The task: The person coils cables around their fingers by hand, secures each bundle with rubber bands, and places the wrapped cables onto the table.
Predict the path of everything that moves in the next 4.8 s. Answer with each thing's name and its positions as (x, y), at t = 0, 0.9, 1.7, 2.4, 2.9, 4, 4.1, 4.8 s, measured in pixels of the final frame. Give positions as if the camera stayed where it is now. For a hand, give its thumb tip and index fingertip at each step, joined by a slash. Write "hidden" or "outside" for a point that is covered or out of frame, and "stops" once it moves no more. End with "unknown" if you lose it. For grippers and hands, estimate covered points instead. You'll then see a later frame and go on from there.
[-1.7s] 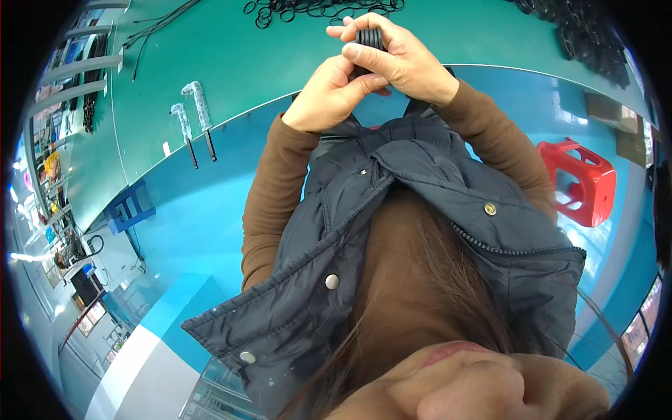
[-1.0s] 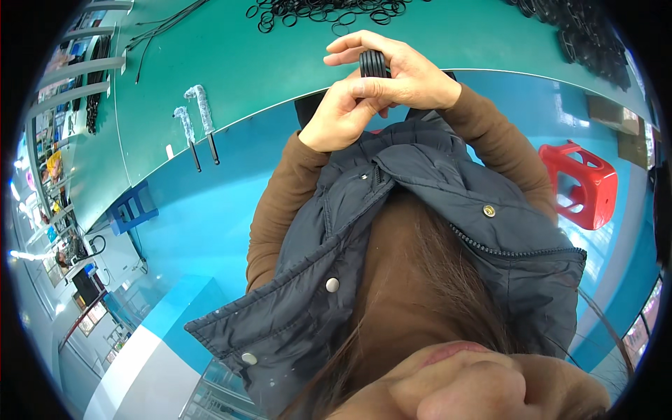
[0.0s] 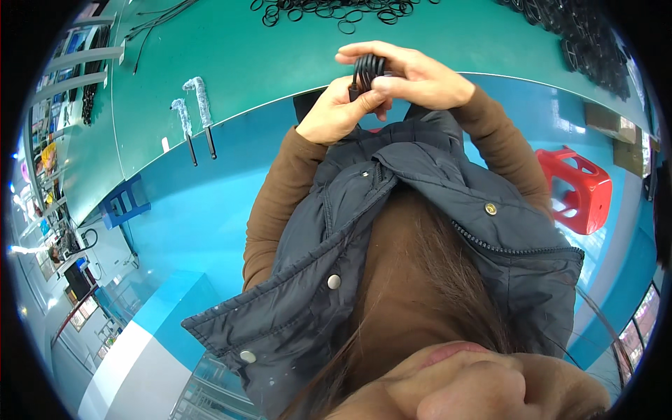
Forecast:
black cable: (369, 76) (383, 79) (316, 74) (311, 46) (322, 51) (366, 49) (368, 51) (377, 55)
black rubber band: hidden hidden (350, 25) (348, 63) (364, 63) (369, 59) (370, 61) (379, 59)
left hand: (384, 93)/(391, 94) (398, 102)/(395, 105) (333, 80)/(342, 85) (329, 40)/(340, 49) (343, 57)/(350, 64) (380, 70)/(385, 75) (384, 72)/(389, 80) (373, 69)/(387, 65)
right hand: (374, 85)/(348, 67) (366, 77)/(372, 69) (349, 33)/(351, 21) (360, 54)/(358, 65) (391, 84)/(361, 60) (381, 48)/(346, 31) (378, 45)/(348, 32) (384, 41)/(364, 35)

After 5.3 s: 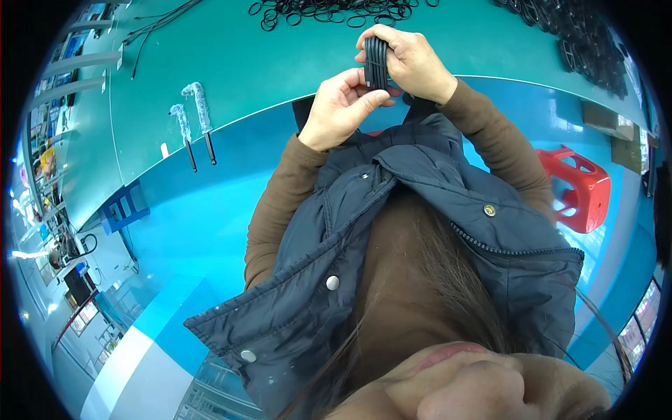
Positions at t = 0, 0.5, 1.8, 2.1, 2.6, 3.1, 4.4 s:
black cable: (376, 64) (374, 71) (379, 55) (387, 52) (546, 44) (557, 51) (557, 51)
left hand: (380, 87)/(388, 79) (360, 74)/(376, 69) (381, 89)/(383, 75) (386, 90)/(390, 77) (366, 72)/(368, 61) (345, 74)/(351, 69) (195, 67)/(201, 68)
right hand: (378, 46)/(364, 42) (380, 53)/(362, 48) (369, 63)/(353, 39) (369, 67)/(364, 45) (528, 40)/(545, 33) outside unknown

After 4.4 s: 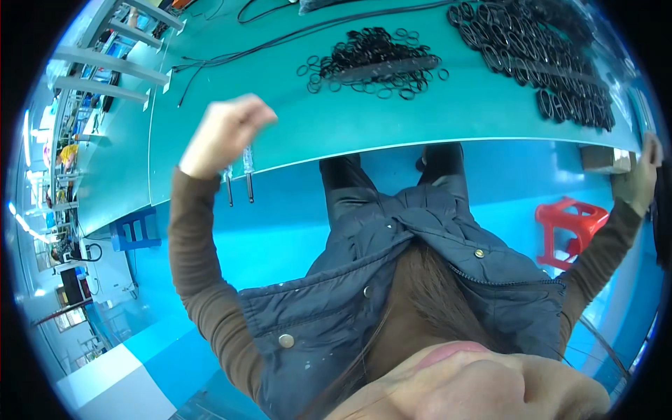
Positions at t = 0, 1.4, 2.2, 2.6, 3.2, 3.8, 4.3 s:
black cable: (394, 67) (393, 162) (391, 167) (361, 157) (372, 144) (355, 153) (390, 153)
left hand: (265, 109)/(267, 111) (396, 154)/(426, 158) (400, 166)/(418, 147) (324, 112)/(374, 102) (312, 118)/(346, 119) (350, 121)/(363, 112) (396, 153)/(423, 154)

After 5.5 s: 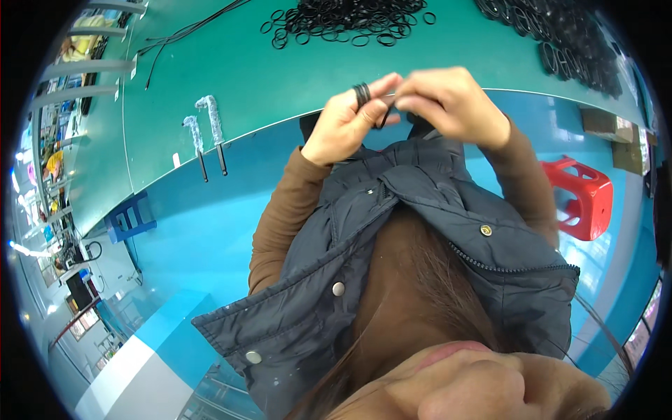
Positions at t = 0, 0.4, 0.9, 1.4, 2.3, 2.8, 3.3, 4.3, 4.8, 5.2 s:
black cable: (368, 103) (326, 96) (365, 117) (356, 93) (383, 91) (391, 84) (399, 108) (368, 56) (368, 67) (382, 73)
black rubber band: hidden hidden hidden hidden hidden hidden hidden hidden (385, 107) (399, 53)
left hand: (377, 96)/(393, 79) (297, 65)/(341, 42) (366, 103)/(399, 91) (365, 90)/(374, 68) (396, 114)/(400, 100) (400, 112)/(404, 98) (402, 130)/(408, 122) (369, 62)/(384, 69) (366, 70)/(377, 83) (382, 78)/(390, 88)
right hand: (404, 107)/(407, 102) (399, 136)/(394, 131) (393, 91)/(390, 91) (409, 109)/(412, 102) (364, 100)/(360, 102) (375, 84)/(366, 83) (380, 115)/(362, 96) (408, 66)/(403, 72) (399, 101)/(388, 105) (426, 70)/(378, 30)

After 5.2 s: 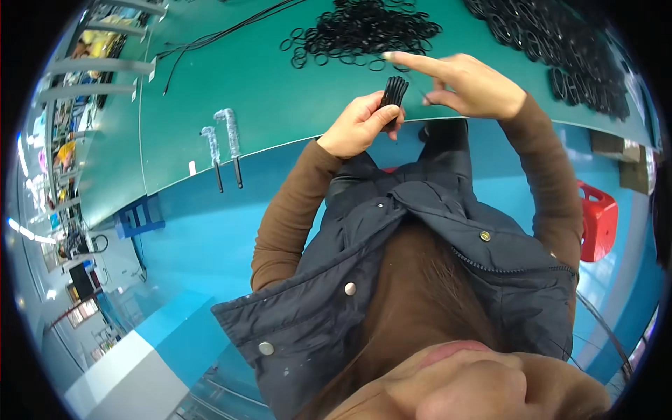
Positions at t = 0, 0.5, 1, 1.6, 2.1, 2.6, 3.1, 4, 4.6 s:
black cable: (394, 100) (374, 84) (407, 103) (415, 106) (423, 104) (431, 101) (438, 95) (543, 70) hidden
black rubber band: (411, 81) (371, 89) (403, 107) (411, 104) (418, 100) (422, 96) (427, 94) hidden hidden
left hand: (394, 106)/(401, 115) (361, 89)/(378, 98) (406, 113)/(413, 122) (393, 107)/(401, 109) (416, 128)/(415, 113) (427, 124)/(415, 109) (424, 114)/(416, 100) (420, 125)/(419, 118) (324, 127)/(320, 123)
right hand: (436, 98)/(391, 58) (433, 91)/(408, 86) (420, 95)/(397, 85) (426, 89)/(415, 83) (428, 89)/(419, 84) (433, 88)/(420, 82) (428, 96)/(417, 87) (533, 71)/(547, 64) outside

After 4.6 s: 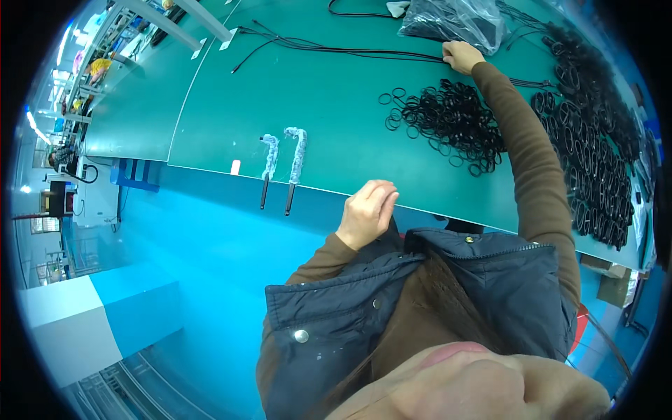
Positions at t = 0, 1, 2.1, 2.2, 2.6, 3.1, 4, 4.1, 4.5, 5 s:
black cable: (420, 57) (499, 158) (419, 232) (424, 237) (424, 223) (428, 247) (431, 214) (441, 236) (424, 212) (443, 235)
left hand: (395, 194)/(394, 190) (358, 182)/(353, 185) (429, 192)/(442, 178) (436, 211)/(446, 197) (425, 185)/(457, 185) (448, 242)/(476, 238) (446, 215)/(456, 195) (450, 240)/(464, 223) (441, 201)/(463, 191) (455, 238)/(462, 231)
right hand: (446, 55)/(448, 54) (653, 260)/(655, 252) (435, 265)/(439, 259) (448, 256)/(454, 251) (440, 259)/(438, 252) (453, 229)/(447, 225) (457, 277)/(458, 270) (475, 245)/(477, 241) (451, 253)/(447, 246) (462, 226)/(463, 216)

